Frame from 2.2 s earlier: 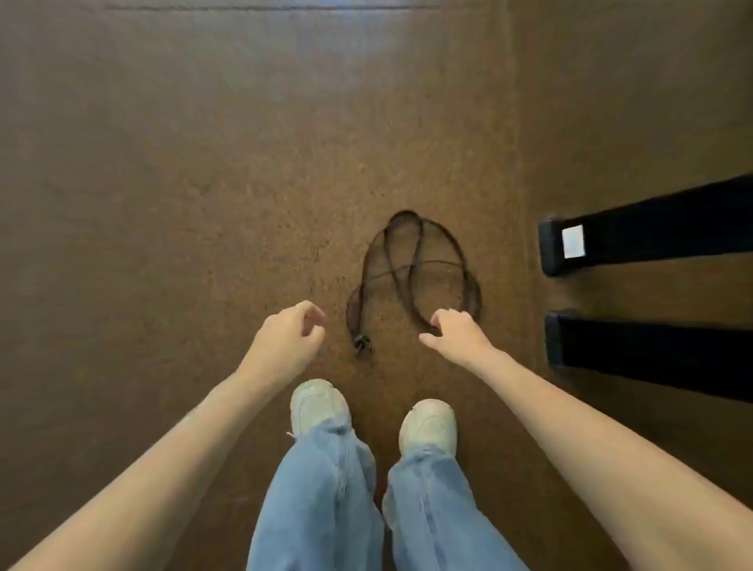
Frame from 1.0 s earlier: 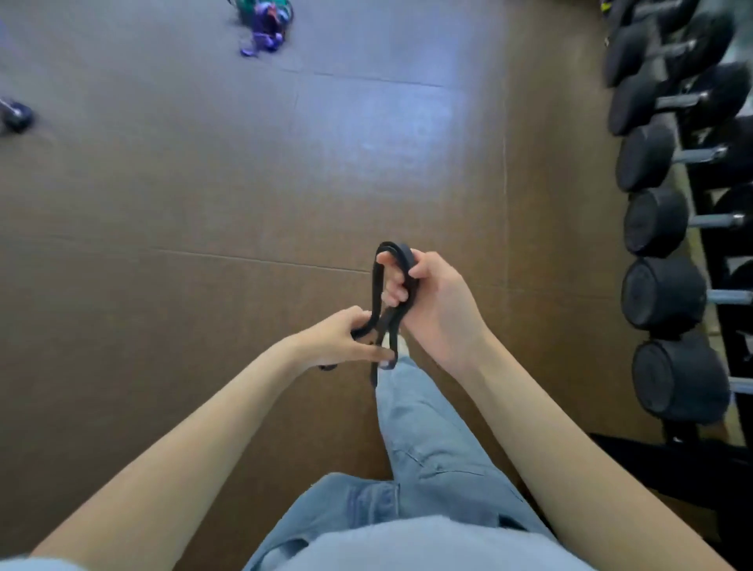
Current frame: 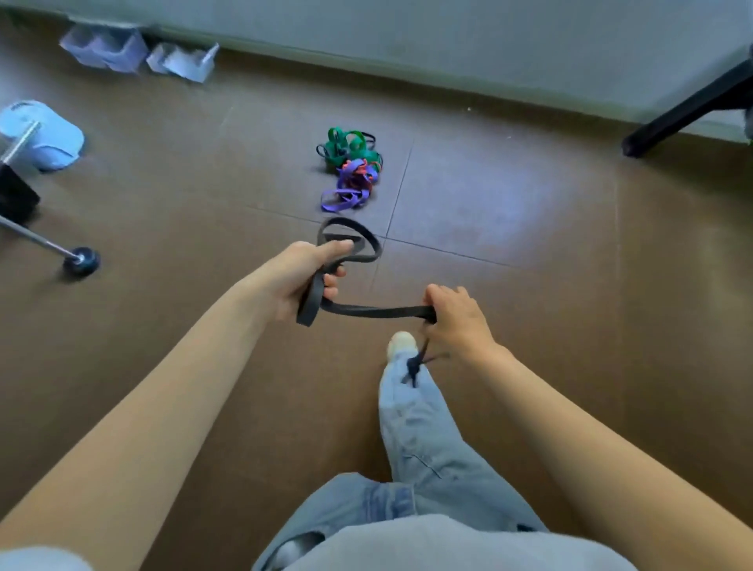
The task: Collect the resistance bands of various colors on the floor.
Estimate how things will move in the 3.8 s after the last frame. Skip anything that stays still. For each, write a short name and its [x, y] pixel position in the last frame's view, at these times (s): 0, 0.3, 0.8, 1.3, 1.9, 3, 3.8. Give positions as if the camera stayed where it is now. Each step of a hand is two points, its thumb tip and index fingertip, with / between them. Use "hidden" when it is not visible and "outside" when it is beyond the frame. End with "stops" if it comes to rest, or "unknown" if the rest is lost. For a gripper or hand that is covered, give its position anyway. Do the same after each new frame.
thin knotted black resistance band: [347, 283] [331, 151] [234, 51] [258, 89] [298, 165] [259, 129] outside
bunch of purple and orange resistance bands: [352, 185] [352, 185] [352, 185] [352, 185] [352, 180] [273, 156] outside
green resistance band: [349, 147] [349, 147] [349, 147] [349, 147] [349, 147] [322, 146] outside
wide black resistance band: [353, 146] [353, 146] [353, 146] [353, 146] [353, 146] [319, 150] outside
left hand: [354, 244]/[347, 259] [345, 157]/[331, 157] [245, 62]/[242, 66] [262, 99]/[260, 102] [302, 170]/[298, 162] [272, 137]/[270, 145] outside
right hand: [423, 319]/[428, 309] [355, 140]/[349, 133] [316, 75]/[314, 73] [324, 121]/[324, 126] [346, 167]/[356, 163] [312, 142]/[315, 136] outside

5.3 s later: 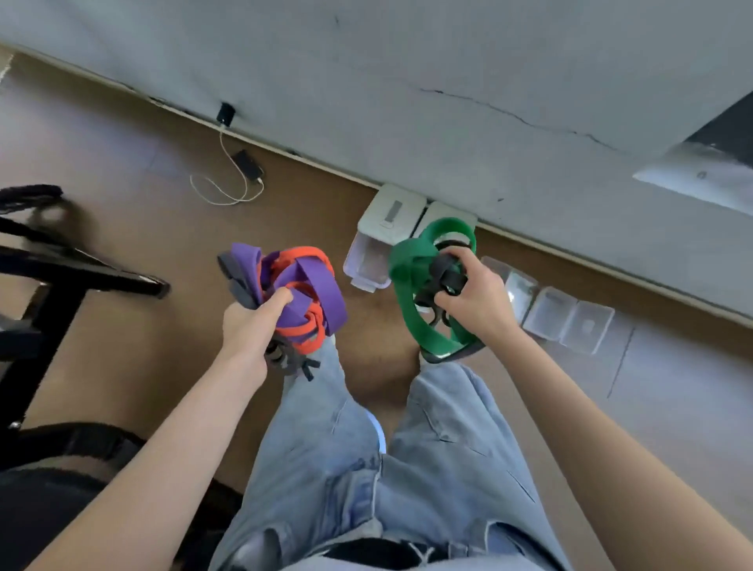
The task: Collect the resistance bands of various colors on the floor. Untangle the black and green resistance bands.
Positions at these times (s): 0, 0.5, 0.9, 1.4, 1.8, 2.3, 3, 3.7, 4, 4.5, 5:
thin knotted black resistance band: [261, 316] [302, 280] [348, 309] [361, 303] [369, 292] [387, 313] [377, 293] [504, 353] [543, 370] [507, 387] [518, 392]
bunch of purple and orange resistance bands: [294, 294] [333, 284] [374, 319] [390, 336] [386, 335] [383, 320] stops
green resistance band: [426, 283] [425, 364] [446, 351] [438, 358] [438, 358] [438, 358] [438, 358] [438, 358] [438, 358] [446, 365] [435, 365]
wide black resistance band: [447, 288] [436, 366] [437, 346] [420, 361] stops
left hand: [286, 290]/[277, 287] [321, 290]/[319, 282] [366, 320]/[366, 318] [367, 318]/[369, 316] [377, 309]/[373, 305] [372, 328]/[375, 330] [373, 307]/[382, 294] [491, 351]/[501, 340] [530, 368]/[539, 350] [477, 365]/[475, 362] [454, 359]/[457, 352]
right hand: [437, 294]/[440, 252] [426, 353]/[446, 338] [419, 341]/[433, 338] [396, 334]/[397, 334] [399, 323]/[413, 322] [392, 322]/[394, 319] [383, 307]/[379, 310] [508, 366]/[507, 362] [551, 383]/[556, 381] [484, 383]/[487, 374] [469, 364]/[472, 348]

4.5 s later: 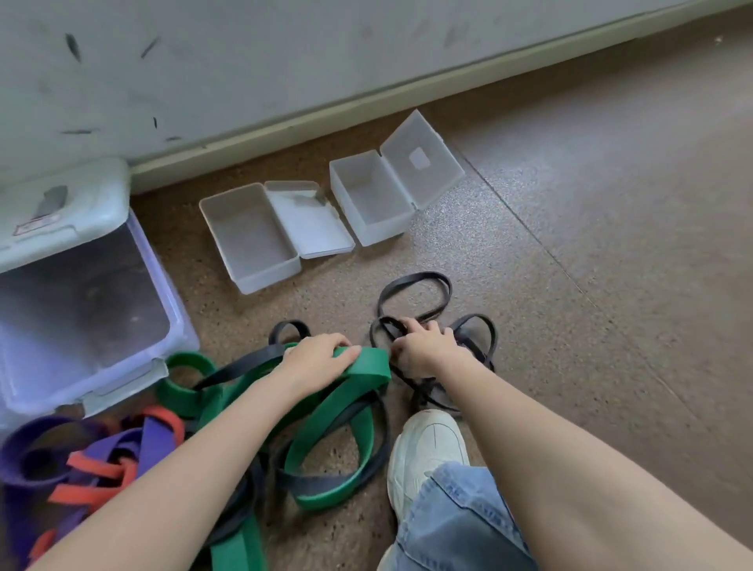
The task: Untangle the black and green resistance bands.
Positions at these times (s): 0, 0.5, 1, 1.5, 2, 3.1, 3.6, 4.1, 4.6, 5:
thin knotted black resistance band: [433, 336] [446, 327] stops
green resistance band: [324, 412] [293, 437] [256, 459] [256, 507] [237, 523] hidden hidden hidden hidden hidden
wide black resistance band: [306, 436] [306, 436] [149, 556] outside outside hidden hidden hidden hidden hidden
left hand: [359, 343]/[353, 346] [309, 381]/[303, 366] [160, 484]/[175, 428] [217, 510]/[192, 475] [168, 561]/[172, 528] unknown
right hand: [402, 361]/[391, 347] [347, 361]/[326, 334] [289, 451]/[285, 395] [263, 448]/[262, 412] [264, 517]/[241, 443] unknown

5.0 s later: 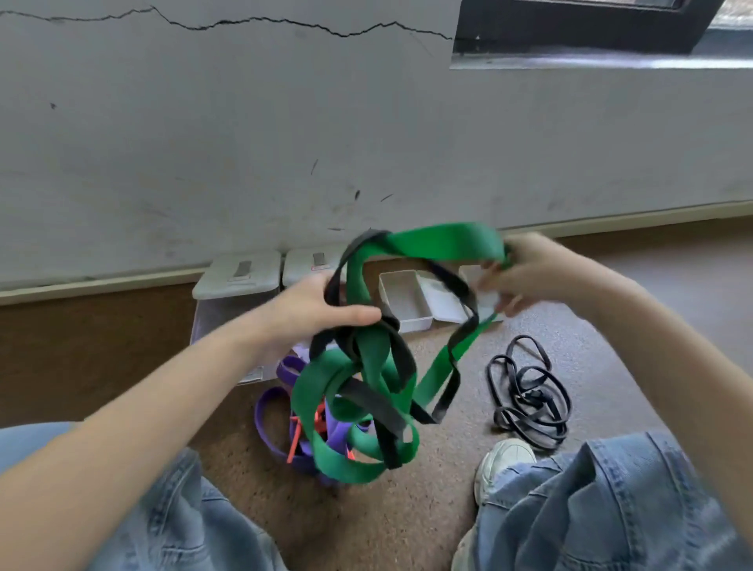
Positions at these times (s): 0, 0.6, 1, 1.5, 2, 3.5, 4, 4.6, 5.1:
green resistance band: [382, 347] [392, 383] [355, 332] [402, 301] [421, 331] [410, 337] [359, 398] [393, 357] [363, 387]
wide black resistance band: [382, 347] [409, 319] [359, 350] [392, 313] [439, 342] [393, 325] [350, 478] [399, 424] [368, 428]
left hand: [383, 316]/[376, 297] [413, 333]/[407, 298] [358, 239]/[344, 242] [343, 210]/[355, 229] [426, 365]/[424, 342] [386, 275]/[394, 289] [385, 236]/[406, 242] [399, 306]/[403, 308] [377, 194]/[381, 210]
right hand: [466, 293]/[473, 276] [442, 229]/[426, 235] [426, 370]/[401, 315] [429, 243]/[429, 259] [468, 205]/[469, 211] [475, 290]/[479, 308] [365, 379]/[348, 336] [489, 231]/[472, 255] [381, 361]/[373, 319]

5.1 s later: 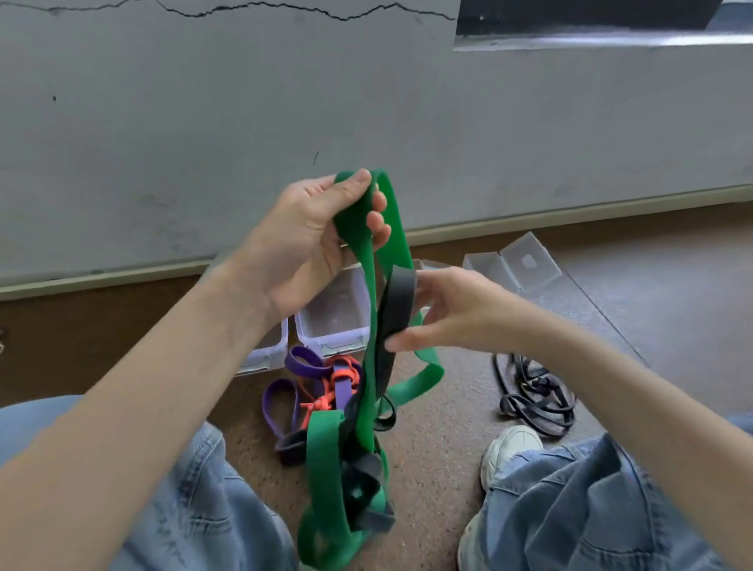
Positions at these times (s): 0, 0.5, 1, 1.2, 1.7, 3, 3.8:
green resistance band: [365, 371] [350, 385] [386, 372] [361, 362] [365, 362] [374, 362] [425, 292]
wide black resistance band: [371, 412] [332, 463] [339, 480] [336, 463] [322, 456] [316, 415] [384, 332]
left hand: [375, 176]/[380, 192] [411, 210]/[372, 250] [418, 401]/[405, 386] [379, 308]/[370, 284] [395, 356]/[401, 330] [394, 370]/[386, 350] [373, 237]/[378, 225]
right hand: [382, 346]/[375, 305] [391, 300]/[387, 237] [480, 216]/[467, 183] [487, 247]/[472, 233] [413, 321]/[397, 297] [406, 385]/[383, 277] [478, 305]/[470, 292]

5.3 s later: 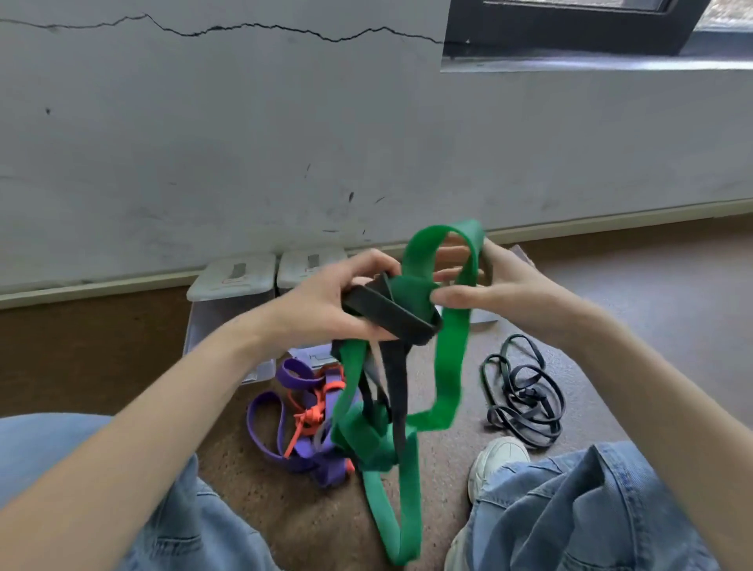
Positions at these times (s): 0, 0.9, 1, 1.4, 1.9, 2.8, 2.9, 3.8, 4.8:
green resistance band: [412, 371] [422, 354] [411, 346] [366, 434] [397, 427] [401, 462] [397, 462] [373, 454] [368, 395]
wide black resistance band: [388, 336] [427, 283] [412, 276] [362, 358] [403, 339] [401, 404] [402, 392] [391, 359] [362, 332]
left hand: [403, 332]/[406, 288] [383, 301]/[378, 298] [360, 234]/[350, 239] [400, 296]/[394, 290] [376, 325]/[364, 335] [422, 361]/[421, 329] [435, 410]/[437, 395] [389, 327]/[387, 322] [366, 253]/[378, 262]
right hand: [431, 306]/[422, 256] [501, 193]/[501, 215] [479, 211]/[476, 228] [391, 355]/[381, 340] [478, 214]/[493, 231] [406, 284]/[406, 275] [428, 245]/[418, 241] [399, 316]/[409, 333] [376, 361]/[393, 320]

